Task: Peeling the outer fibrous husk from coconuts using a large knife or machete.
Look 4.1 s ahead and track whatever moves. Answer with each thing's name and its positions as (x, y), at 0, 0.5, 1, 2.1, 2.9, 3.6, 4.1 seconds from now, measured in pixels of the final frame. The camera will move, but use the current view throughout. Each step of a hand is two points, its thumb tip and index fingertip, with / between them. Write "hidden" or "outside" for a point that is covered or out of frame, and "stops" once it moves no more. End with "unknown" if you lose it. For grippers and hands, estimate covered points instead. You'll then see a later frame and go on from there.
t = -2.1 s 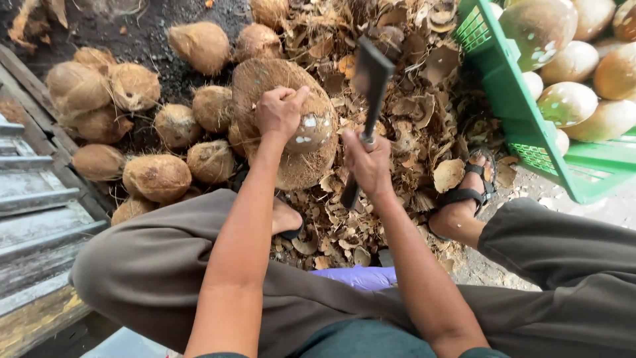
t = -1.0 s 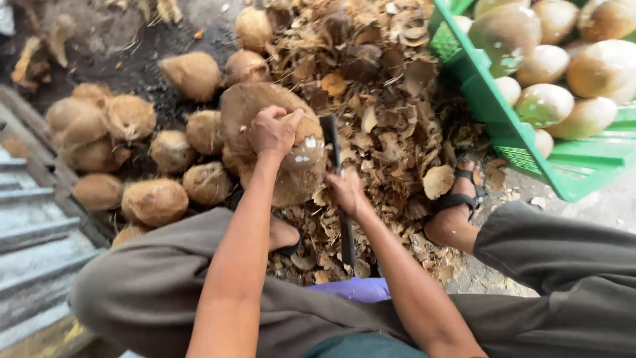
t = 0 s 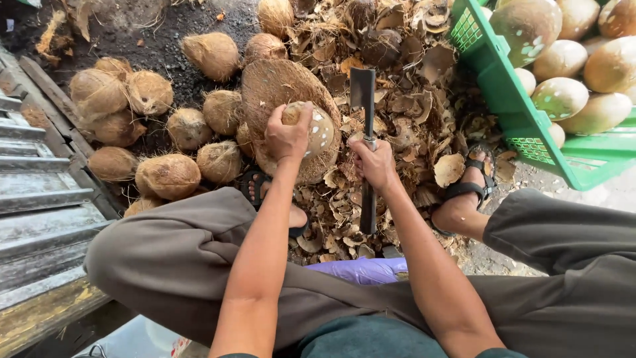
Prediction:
dark-handled machete: (369, 144) (361, 147) (350, 163) (374, 136) (370, 143) (356, 153) (364, 165)
left hand: (312, 104)/(292, 106) (311, 107)/(293, 107) (303, 104)/(289, 107) (303, 112)/(291, 116) (303, 113)/(287, 116) (296, 118)/(286, 129) (286, 117)/(281, 126)
right hand: (352, 142)/(358, 159) (341, 145)/(345, 163) (331, 168)/(337, 173) (353, 132)/(358, 159) (355, 139)/(360, 157) (339, 151)/(342, 168) (351, 176)/(362, 184)

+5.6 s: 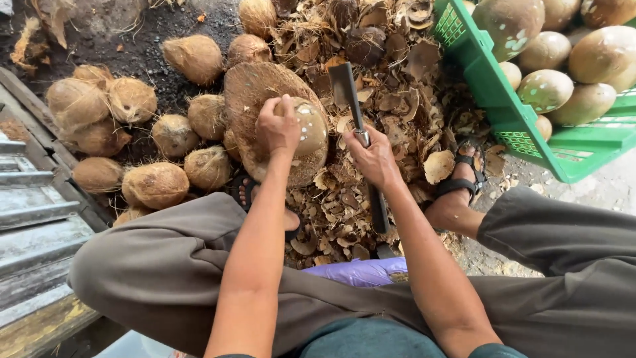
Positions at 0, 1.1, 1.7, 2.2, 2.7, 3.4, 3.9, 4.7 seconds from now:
partly shelled coconut with white spots: (298, 127) (309, 123) (308, 119) (310, 120) (306, 123) (298, 137) (295, 137) (291, 138)
dark-handled machete: (363, 139) (355, 142) (368, 124) (378, 120) (368, 136) (347, 157) (349, 167) (353, 143)
left hand: (289, 98)/(287, 102) (307, 90)/(307, 96) (301, 88)/(305, 99) (306, 88)/(305, 94) (298, 87)/(294, 90) (280, 114)/(286, 120) (281, 115)/(286, 119) (276, 107)/(274, 120)
right hand: (346, 132)/(353, 146) (338, 139)/(342, 154) (349, 121)/(350, 150) (358, 113)/(354, 147) (353, 129)/(356, 143) (330, 154)/(339, 173) (331, 164)/(342, 181) (333, 142)/(339, 158)

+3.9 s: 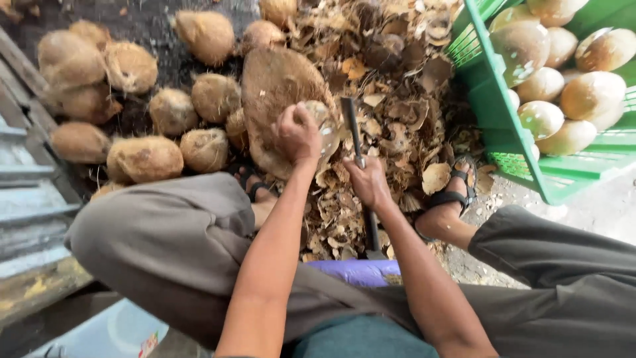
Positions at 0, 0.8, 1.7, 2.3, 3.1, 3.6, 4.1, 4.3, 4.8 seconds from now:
partly shelled coconut with white spots: (310, 130) (305, 130) (304, 128) (306, 128) (307, 127) (306, 126) (296, 130) (302, 128) (310, 126)
dark-handled machete: (361, 166) (369, 143) (368, 146) (378, 132) (383, 126) (372, 139) (341, 172) (350, 165) (360, 155)
left hand: (301, 106)/(302, 110) (297, 97)/(290, 110) (291, 97)/(296, 109) (300, 97)/(299, 114) (303, 98)/(301, 115) (304, 97)/(303, 111) (293, 102)/(283, 102) (298, 99)/(286, 102) (297, 97)/(300, 106)
right hand: (344, 161)/(352, 179) (350, 139)/(352, 156) (350, 143)/(359, 160) (358, 129)/(362, 155) (360, 121)/(361, 148) (355, 134)/(355, 156) (325, 170)/(331, 182) (333, 161)/(340, 174) (343, 148)/(349, 165)

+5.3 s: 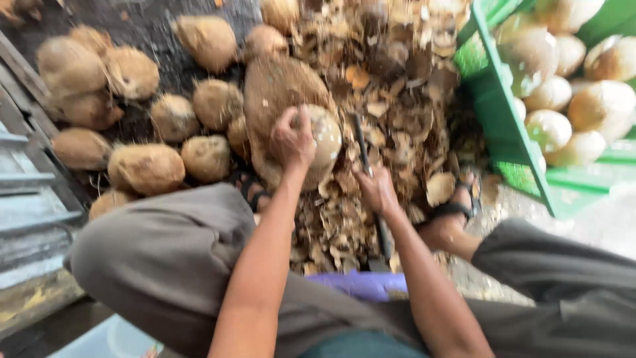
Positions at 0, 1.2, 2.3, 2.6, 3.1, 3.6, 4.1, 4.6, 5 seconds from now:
partly shelled coconut with white spots: (311, 135) (311, 140) (313, 148) (312, 146) (315, 140) (316, 139) (315, 140) (315, 135) (315, 131)
dark-handled machete: (369, 176) (363, 180) (359, 184) (367, 169) (362, 165) (360, 170) (363, 175) (372, 163) (368, 160)
left hand: (304, 106)/(304, 114) (310, 112)/(304, 110) (317, 128)/(298, 122) (318, 130)/(293, 127) (324, 121)/(293, 124) (324, 123)/(294, 122) (323, 123)/(295, 127) (306, 104)/(299, 108) (317, 100)/(316, 112)
right hand: (350, 172)/(360, 189) (349, 174)/(354, 185) (343, 179)/(347, 191) (349, 159)/(358, 173) (350, 146)/(352, 161) (341, 165)/(347, 170) (347, 165)/(354, 173) (355, 153)/(363, 169) (353, 156)/(361, 173)

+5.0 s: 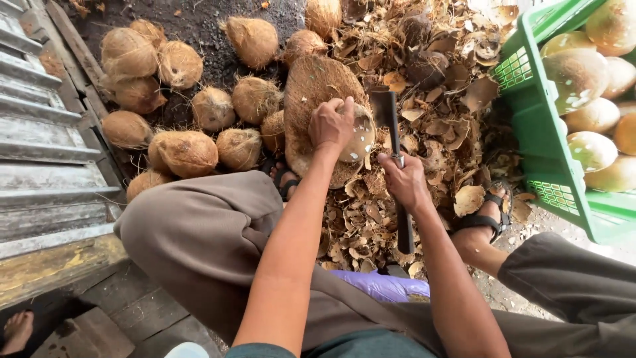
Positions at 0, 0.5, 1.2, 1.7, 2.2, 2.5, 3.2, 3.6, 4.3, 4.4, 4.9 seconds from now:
dark-handled machete: (399, 162) (404, 152) (386, 179) (382, 178) (388, 178) (410, 166) (387, 163) (402, 160) (376, 187) (382, 184) (384, 176)
left hand: (351, 101)/(349, 113) (350, 103)/(348, 114) (349, 103)/(343, 110) (367, 115)/(343, 108) (351, 113)/(341, 120) (349, 102)/(336, 109) (344, 108)/(331, 112) (345, 106)/(333, 109) (365, 118)/(324, 103) (360, 120)/(331, 106) (353, 110)/(329, 113)
right hand: (383, 158)/(390, 174) (384, 146)/(386, 168) (370, 167)/(376, 184) (368, 177)/(375, 186) (369, 173)/(377, 184) (393, 152)/(398, 171) (369, 165)/(374, 181) (382, 156)/(386, 174) (360, 184)/(363, 198) (365, 181)/(366, 189) (369, 167)/(371, 181)

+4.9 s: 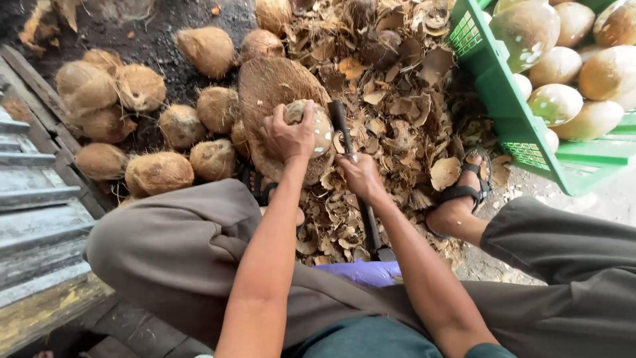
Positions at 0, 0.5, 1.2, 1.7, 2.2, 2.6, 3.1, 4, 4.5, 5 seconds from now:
dark-handled machete: (354, 164) (354, 169) (369, 144) (355, 158) (348, 166) (367, 142) (365, 159) (371, 146) (374, 133) (360, 141)
left hand: (313, 104)/(291, 111) (308, 106)/(287, 110) (295, 100)/(282, 110) (299, 103)/(282, 111) (301, 109)/(282, 118) (302, 113)/(279, 121) (294, 103)/(278, 114) (294, 101)/(290, 105) (297, 99)/(296, 106) (302, 99)/(300, 106)
right hand: (338, 158)/(342, 171) (335, 164)/(340, 181) (354, 139)/(355, 159) (337, 154)/(341, 167) (334, 163)/(335, 173) (351, 135)/(353, 152) (352, 156)/(355, 159) (353, 139)/(357, 154) (355, 127)/(359, 150) (342, 140)/(344, 161)

